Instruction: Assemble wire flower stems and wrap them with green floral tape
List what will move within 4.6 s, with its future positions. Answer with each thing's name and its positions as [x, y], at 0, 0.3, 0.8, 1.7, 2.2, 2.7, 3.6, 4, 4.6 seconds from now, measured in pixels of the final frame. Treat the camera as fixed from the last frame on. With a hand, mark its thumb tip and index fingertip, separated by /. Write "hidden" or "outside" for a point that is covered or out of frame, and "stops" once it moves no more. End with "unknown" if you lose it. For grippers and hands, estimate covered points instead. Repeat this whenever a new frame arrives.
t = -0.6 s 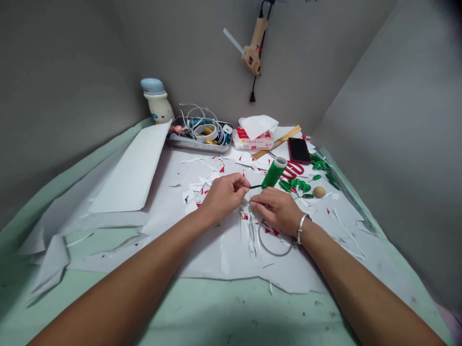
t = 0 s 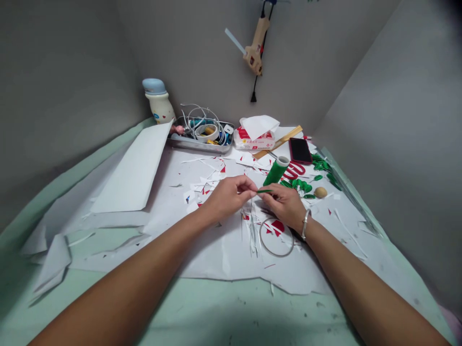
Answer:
thin green-wrapped wire stem: [261, 192] [252, 197] [254, 186] [255, 202] [253, 191] [257, 186] [256, 199] [258, 188] [261, 202]
left hand: [253, 193]/[256, 194] [243, 198]/[250, 199] [246, 189]/[250, 189] [244, 203]/[252, 205] [244, 193]/[249, 194] [250, 190]/[253, 191] [245, 200]/[253, 202] [250, 191]/[253, 191] [252, 200]/[258, 201]
right hand: [261, 195]/[256, 196] [256, 202]/[252, 203] [256, 204]/[250, 206] [259, 198]/[254, 200] [254, 207]/[248, 210] [258, 202]/[252, 203] [259, 200]/[255, 201] [258, 204]/[252, 206] [266, 189]/[262, 191]

